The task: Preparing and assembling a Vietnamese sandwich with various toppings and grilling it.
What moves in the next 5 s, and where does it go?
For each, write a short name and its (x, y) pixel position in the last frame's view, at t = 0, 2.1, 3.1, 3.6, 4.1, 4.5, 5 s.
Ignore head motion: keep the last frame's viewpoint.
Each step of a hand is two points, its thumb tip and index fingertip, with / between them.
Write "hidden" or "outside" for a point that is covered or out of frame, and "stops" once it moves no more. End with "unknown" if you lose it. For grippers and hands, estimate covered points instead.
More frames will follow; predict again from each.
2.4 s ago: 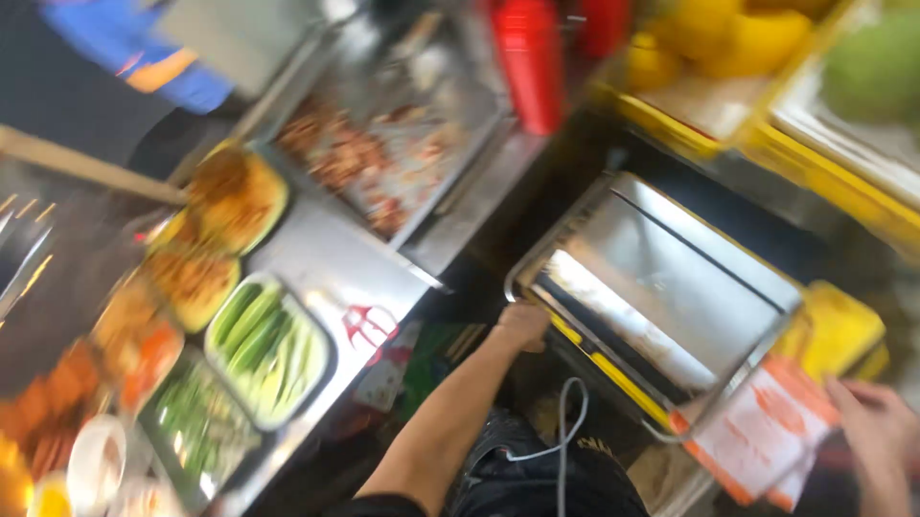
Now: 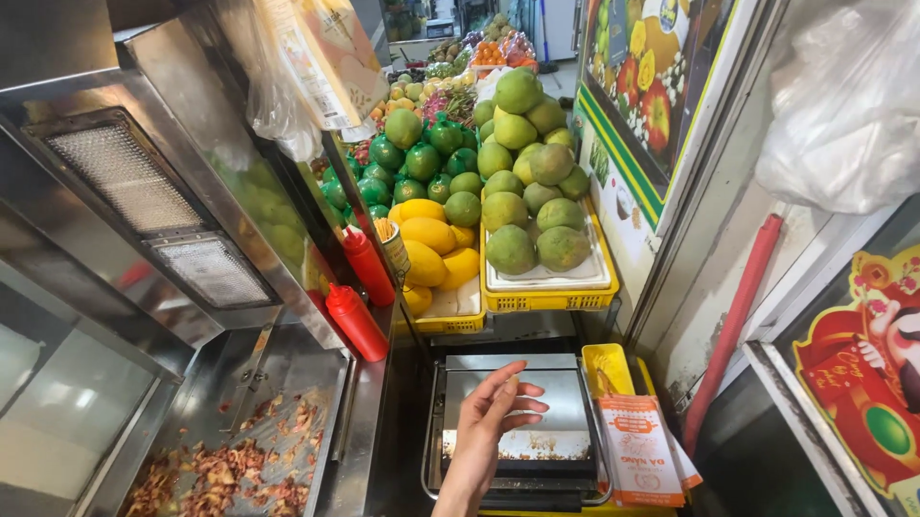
clear plastic bag: hidden hidden (479, 400) (514, 381) (556, 414) (530, 399) (550, 416)

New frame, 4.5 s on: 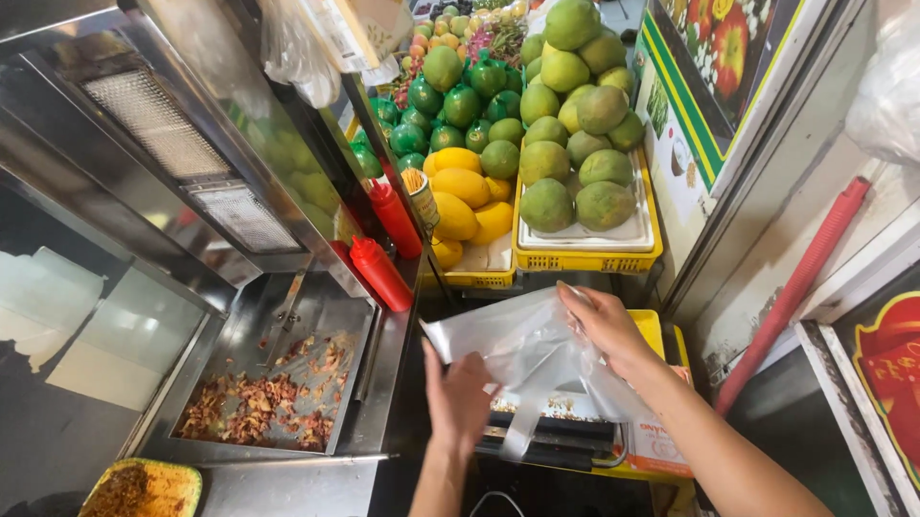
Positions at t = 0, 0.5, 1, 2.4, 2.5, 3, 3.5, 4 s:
clear plastic bag: (535, 355) (555, 373) (554, 372) (475, 368) (453, 389) (346, 501) outside outside
left hand: (424, 352)/(475, 351) (502, 371)/(516, 375) (498, 374)/(506, 378) (476, 356)/(454, 360) (459, 380)/(432, 366) outside outside outside
right hand: (563, 291)/(560, 311) (575, 295)/(567, 309) (570, 299)/(562, 311) (491, 388)/(473, 326) (472, 371)/(457, 348) (332, 428)/(324, 413) outside/(250, 484) (514, 388)/(521, 391)

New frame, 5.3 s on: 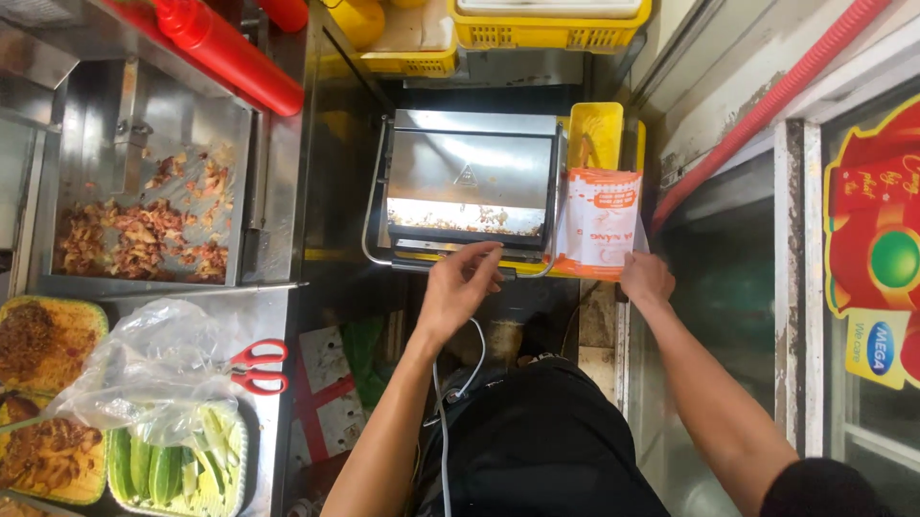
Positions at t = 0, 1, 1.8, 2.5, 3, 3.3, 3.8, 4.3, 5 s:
orange and white paper sandwich sleeve: (607, 230) (245, 455) outside (299, 431) (432, 299) (426, 291) (428, 292) stops
metal tongs: outside outside outside (251, 328) (456, 249) (527, 279) (514, 288) (509, 265) (517, 270)
left hand: (498, 258)/(498, 246) (200, 476)/(230, 446) outside (295, 464)/(292, 460) (411, 298)/(410, 291) (408, 286)/(414, 274) (411, 291)/(414, 280) (413, 293)/(416, 281) (415, 295)/(415, 288)
right hand: (623, 256)/(628, 257) (187, 440)/(180, 432) outside (252, 363)/(259, 375) (455, 290)/(433, 282) (529, 323)/(505, 312) (518, 322)/(495, 309) (514, 304)/(493, 294) (525, 315)/(502, 312)

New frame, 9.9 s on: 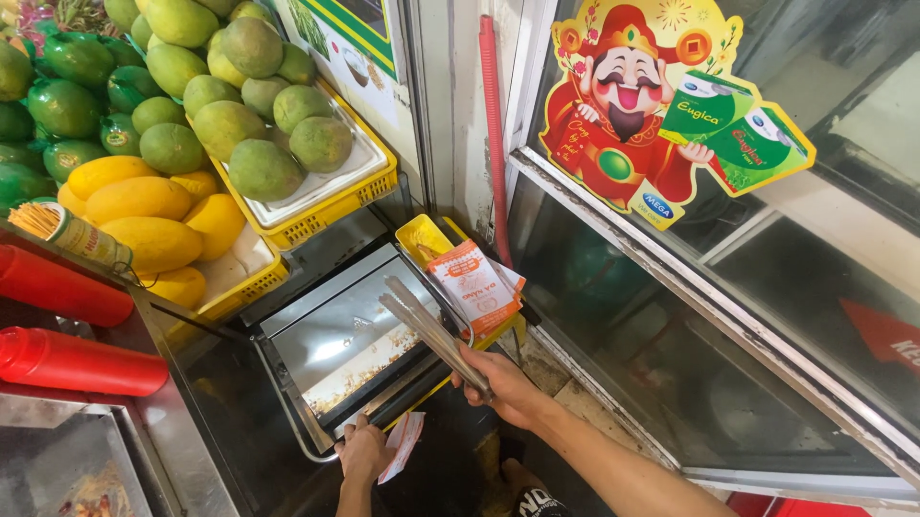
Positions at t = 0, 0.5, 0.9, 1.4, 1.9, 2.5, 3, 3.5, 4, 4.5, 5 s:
orange and white paper sandwich sleeve: (401, 445) (401, 445) (400, 444) (402, 444) (405, 440) (395, 441) (395, 442) (308, 341) (301, 308) stops
metal tongs: (436, 337) (436, 337) (437, 339) (439, 340) (441, 340) (450, 341) (441, 363) (408, 384) (389, 356) (390, 366) (391, 363)
steel sandwich press lid: (352, 345) (352, 345) (351, 344) (353, 344) (354, 342) (358, 341) (354, 344) (338, 285) (323, 274) stops
baguette sandwich: hidden hidden hidden hidden hidden hidden hidden (342, 351) (323, 337) stops
left hand: (391, 455)/(386, 449) (392, 455)/(387, 450) (392, 456)/(385, 451) (391, 452)/(385, 450) (394, 448)/(385, 446) (385, 460)/(381, 448) (377, 449)/(360, 430) (288, 353)/(269, 351) (276, 327)/(268, 321) (276, 327)/(266, 322) (278, 333)/(266, 331)
right hand: (466, 344)/(457, 370) (467, 344)/(454, 368) (467, 346)/(458, 372) (470, 348)/(457, 370) (469, 348)/(454, 365) (478, 350)/(460, 366) (483, 374)/(463, 381) (428, 392)/(426, 396) (401, 370)/(409, 359) (403, 382)/(405, 363) (408, 382)/(412, 363)

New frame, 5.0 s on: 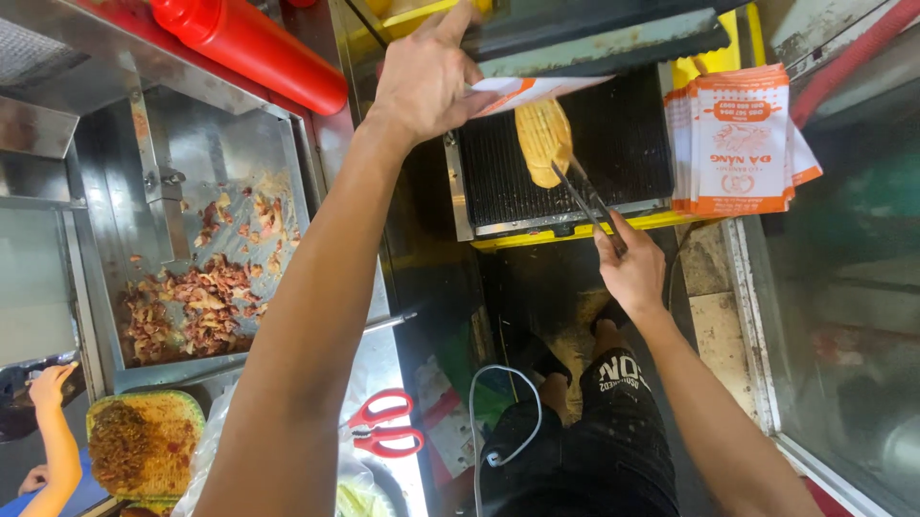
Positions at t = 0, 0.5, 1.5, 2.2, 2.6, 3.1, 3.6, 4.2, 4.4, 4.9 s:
orange and white paper sandwich sleeve: (529, 92) (534, 287) (548, 291) (538, 291) (536, 286) (537, 287) (525, 292) (522, 284) stops
metal tongs: (588, 203) (738, 261) (584, 215) (580, 228) (579, 226) (579, 230) (670, 270) hidden hidden hidden
steel sandwich press lid: (589, 36) (569, 136) (573, 154) (570, 151) (571, 150) (567, 148) (567, 151) (567, 142) stops
left hand: (489, 107)/(475, 96) (512, 285)/(500, 275) (536, 291)/(523, 280) (525, 289)/(521, 276) (524, 285)/(517, 275) (522, 287)/(518, 278) (511, 293)/(514, 286) (532, 277)/(508, 282) (509, 284)/(505, 281) (507, 292)/(506, 287)
right hand: (599, 236)/(613, 215) (732, 292)/(753, 276) (594, 253)/(604, 227) (593, 259)/(600, 236) (592, 260)/(601, 236) (593, 263)/(602, 240) (619, 295)/(635, 289) (571, 237)/(550, 227) (570, 234)/(535, 231) (567, 233)/(534, 232)

